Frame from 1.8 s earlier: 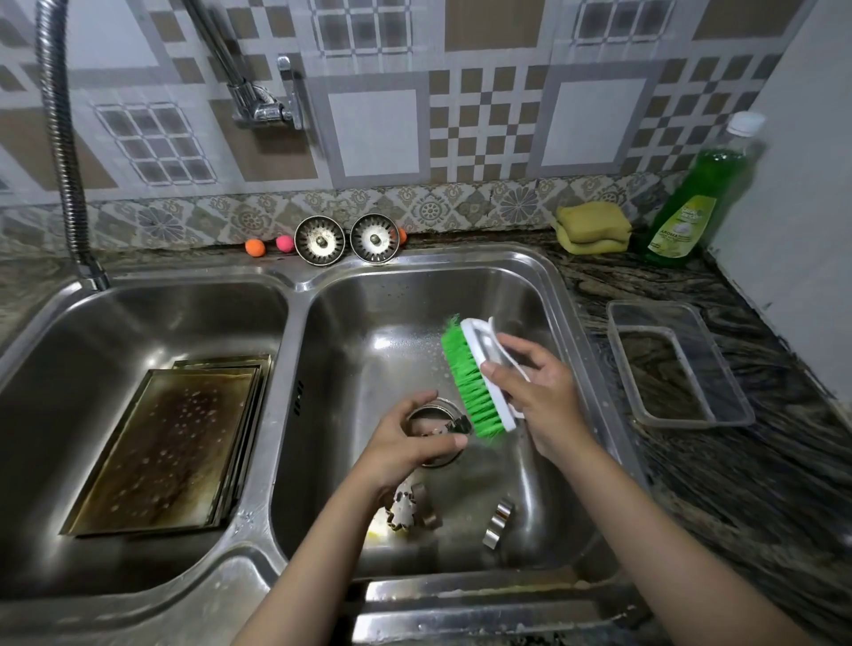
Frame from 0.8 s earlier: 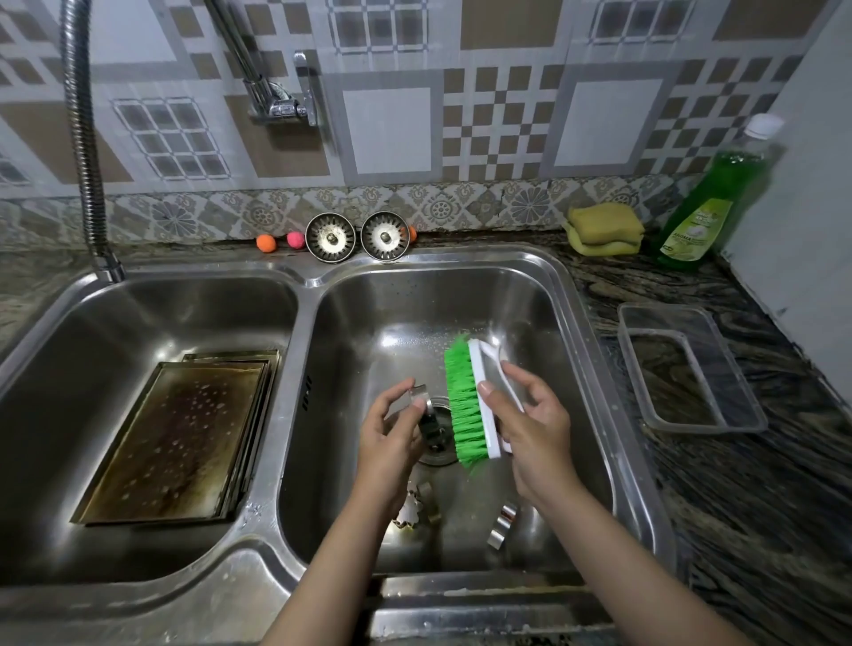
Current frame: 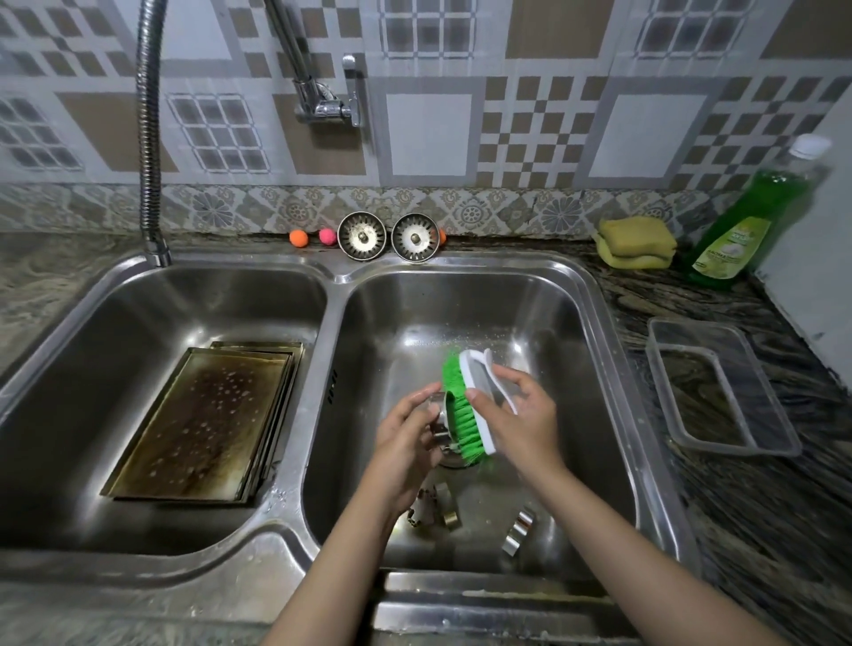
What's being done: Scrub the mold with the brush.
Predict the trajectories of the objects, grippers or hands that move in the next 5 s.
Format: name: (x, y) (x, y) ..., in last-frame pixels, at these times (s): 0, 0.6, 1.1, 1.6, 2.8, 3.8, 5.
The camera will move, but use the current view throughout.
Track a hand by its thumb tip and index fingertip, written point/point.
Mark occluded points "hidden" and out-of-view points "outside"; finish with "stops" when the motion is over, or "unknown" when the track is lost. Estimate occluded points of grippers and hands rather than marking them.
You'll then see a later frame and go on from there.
green and white scrub brush: (471, 404) (470, 428) (495, 426) (546, 421) (620, 379) (508, 424) (504, 433)
round metal ring mold: (443, 420) (254, 476) hidden hidden hidden hidden hidden
smooth-sided shaped metal mold: (446, 505) (446, 505) (446, 505) hidden (505, 412) (477, 444) (469, 423)
left hand: (442, 409)/(448, 389) (270, 451)/(263, 442) (334, 407)/(328, 384) (460, 524)/(456, 472) (525, 440)/(487, 398) (485, 416)/(500, 403) (481, 426)/(469, 408)
right hand: (464, 389)/(487, 366) (463, 420)/(479, 390) (486, 418)/(503, 388) (537, 412)/(560, 380) (621, 375)/(647, 340) (500, 410)/(521, 386) (511, 417)/(522, 403)

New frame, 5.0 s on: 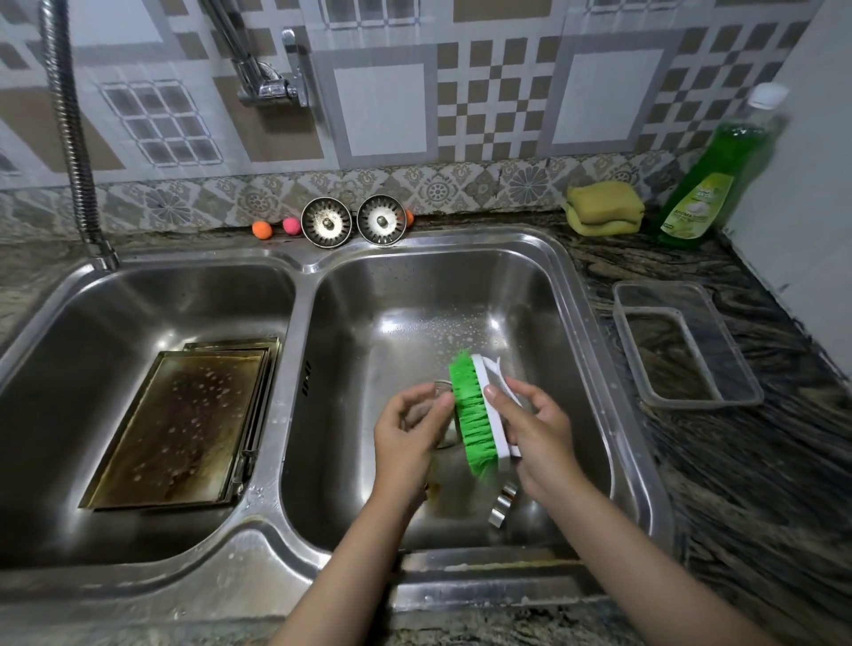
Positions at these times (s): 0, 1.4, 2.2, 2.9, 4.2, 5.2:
green and white scrub brush: (479, 410) (448, 399) (465, 429) (521, 403) (504, 387) (476, 384)
smooth-sided shaped metal mold: (443, 404) (418, 427) (245, 468) hidden hidden hidden
flower-shaped metal mold: (412, 490) (412, 490) (412, 490) hidden (468, 412) (444, 432)
left hand: (455, 405)/(442, 388) (412, 415)/(427, 399) (254, 463)/(252, 438) (414, 502)/(429, 461) (476, 401)/(479, 380) (459, 425)/(456, 405)
right hand: (484, 393)/(496, 379) (436, 394)/(458, 362) (456, 427)/(469, 391) (511, 402)/(533, 364) (497, 381)/(521, 346) (464, 381)/(484, 350)

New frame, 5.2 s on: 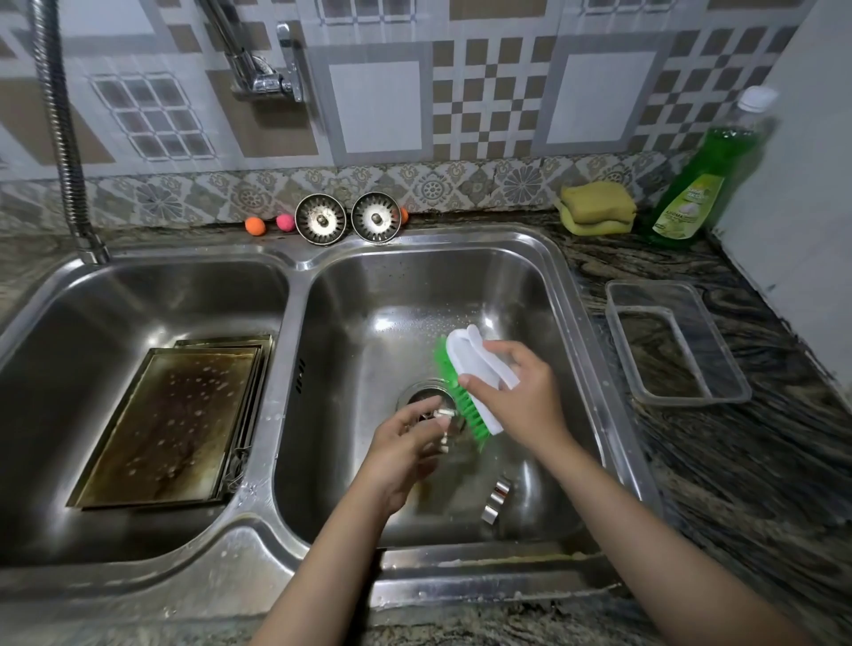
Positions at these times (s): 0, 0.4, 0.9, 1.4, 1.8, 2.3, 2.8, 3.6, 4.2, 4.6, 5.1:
green and white scrub brush: (470, 381) (467, 414) (470, 419) (446, 406) (442, 409) (429, 395) (448, 441) (544, 389) (595, 375) (672, 329) (657, 341)
flower-shaped metal mold: (438, 429) (417, 417) (431, 407) (414, 410) (400, 413) (381, 416) (235, 465) hidden hidden hidden hidden
fluted metal mold: (495, 502) (495, 502) (495, 502) (495, 502) (495, 502) (495, 502) (495, 502) (495, 502) (506, 466) (514, 420) (510, 414)
left hand: (453, 422)/(450, 402) (447, 432)/(418, 382) (437, 409)/(432, 395) (432, 409)/(433, 389) (424, 414)/(426, 394) (381, 410)/(376, 392) (236, 477)/(245, 452) (473, 491)/(498, 454) (505, 488)/(511, 456) (515, 444)/(525, 414) (532, 436)/(518, 404)
right hand: (459, 379)/(478, 348) (458, 406)/(474, 377) (476, 393)/(483, 387) (445, 404)/(462, 369) (439, 406)/(454, 368) (420, 396)/(435, 359) (439, 443)/(449, 403) (537, 381)/(564, 351) (591, 367)/(619, 334) (661, 311)/(689, 292) (640, 336)/(674, 310)

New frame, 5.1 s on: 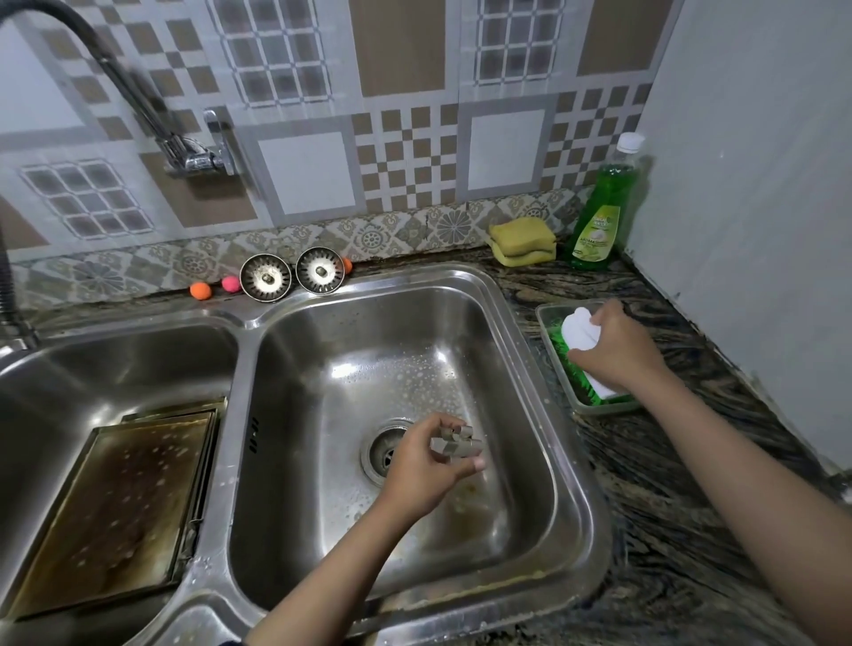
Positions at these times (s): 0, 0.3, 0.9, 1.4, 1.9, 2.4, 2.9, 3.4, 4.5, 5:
green and white scrub brush: (586, 356) (550, 342) (465, 428) (439, 437) (449, 436) (443, 437) (451, 424) (414, 439) (397, 479) (469, 462)
fluted metal mold: (461, 444) (446, 430) (430, 457) (409, 463) (406, 457) (404, 450) (409, 455) (386, 469) hidden hidden
left hand: (483, 462)/(467, 432) (456, 433)/(457, 422) (427, 452)/(435, 432) (413, 457)/(426, 435) (427, 477)/(406, 430) (413, 448)/(408, 425) (404, 447)/(414, 426) (389, 462)/(400, 442) (201, 510)/(191, 484) (270, 499)/(226, 452)
right hand: (570, 353)/(595, 326) (539, 338)/(573, 301) (452, 423)/(474, 391) (425, 434)/(445, 398) (446, 418)/(456, 393) (443, 420)/(454, 396) (437, 418)/(455, 385) (401, 439)/(417, 401) (390, 482)/(396, 443) (453, 457)/(465, 411)

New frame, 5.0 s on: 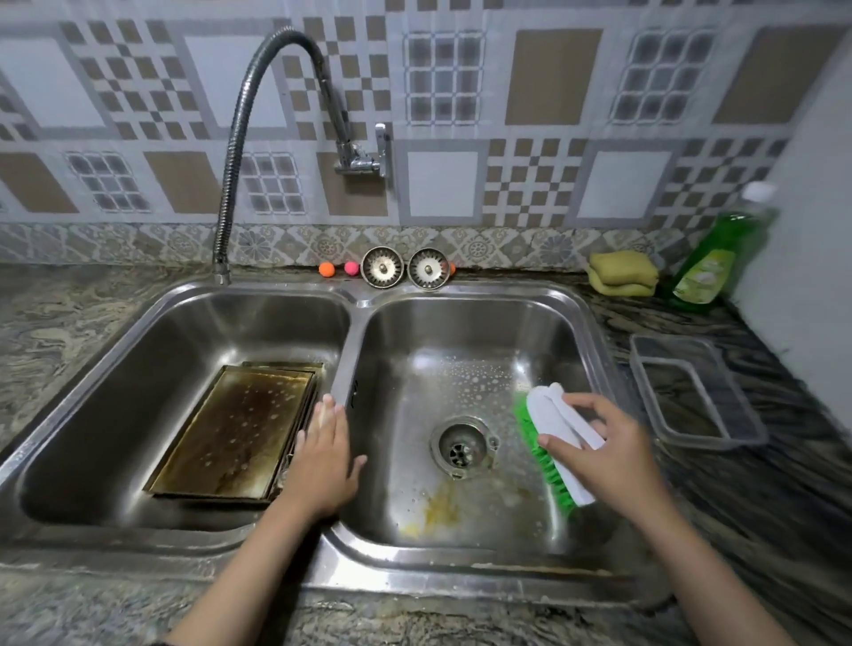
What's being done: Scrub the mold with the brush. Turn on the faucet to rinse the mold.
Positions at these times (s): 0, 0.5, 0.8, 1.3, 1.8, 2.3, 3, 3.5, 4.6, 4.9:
green and white scrub brush: (556, 448) (724, 508) (718, 500) (718, 500) hidden hidden hidden hidden hidden hidden
flower-shaped metal mold: hidden hidden hidden hidden hidden hidden (225, 469) (225, 469) (226, 472) (204, 377)
chrome faucet lever: (382, 148) (382, 148) (382, 148) (382, 148) (374, 150) (374, 166) stops
left hand: (364, 448)/(336, 400) (364, 450)/(337, 402) (363, 444)/(344, 402) (208, 312)/(225, 296) (216, 237)/(226, 227) (220, 239)/(219, 227) (229, 380)/(233, 367) (238, 442)/(243, 434) (237, 436)/(242, 434) (231, 394)/(244, 390)
right hand: (538, 443)/(556, 405) (704, 503)/(730, 467) (619, 464)/(665, 421) (306, 275)/(324, 261) (343, 138)/(353, 131) (357, 173)/(350, 177) (273, 424)/(279, 409) (270, 475)/(280, 458) (281, 470)/(268, 474) (268, 380)/(256, 376)

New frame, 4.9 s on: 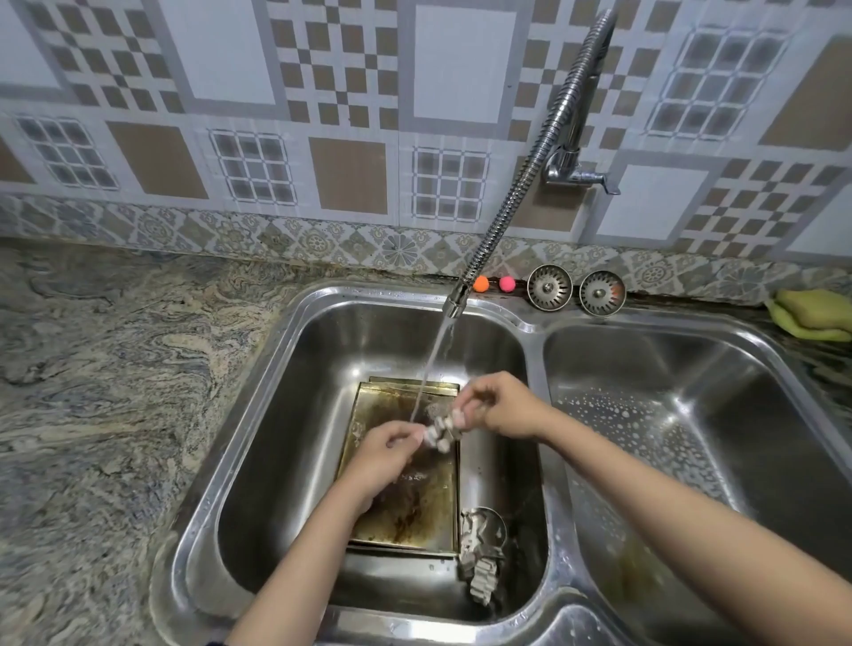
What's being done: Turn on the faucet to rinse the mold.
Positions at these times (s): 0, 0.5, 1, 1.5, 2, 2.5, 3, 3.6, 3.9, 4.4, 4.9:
flower-shaped metal mold: (442, 430) (448, 375) (414, 382) (420, 388) (453, 377) (431, 376) (408, 382) (510, 352) (619, 463) (606, 581) (598, 565)
fluted metal mold: (483, 579) (483, 579) (483, 579) (483, 579) (483, 579) (483, 579) (483, 579) (483, 579) (483, 579) (490, 579) (496, 560)
left hand: (419, 433)/(426, 427) (435, 369)/(438, 355) (400, 383)/(406, 371) (405, 376)/(401, 364) (438, 372)/(440, 358) (415, 371)/(416, 360) (389, 371)/(389, 360) (434, 381)/(433, 361) (489, 536)/(493, 493) (473, 589)/(505, 537) (491, 564)/(505, 534)
right hand: (467, 421)/(455, 416) (454, 378)/(460, 368) (419, 390)/(424, 377) (431, 386)/(431, 374) (466, 378)/(465, 367) (444, 373)/(444, 365) (419, 377)/(421, 368) (527, 358)/(528, 343) (634, 466)/(631, 454) (611, 557)/(596, 563) (602, 455)/(597, 456)

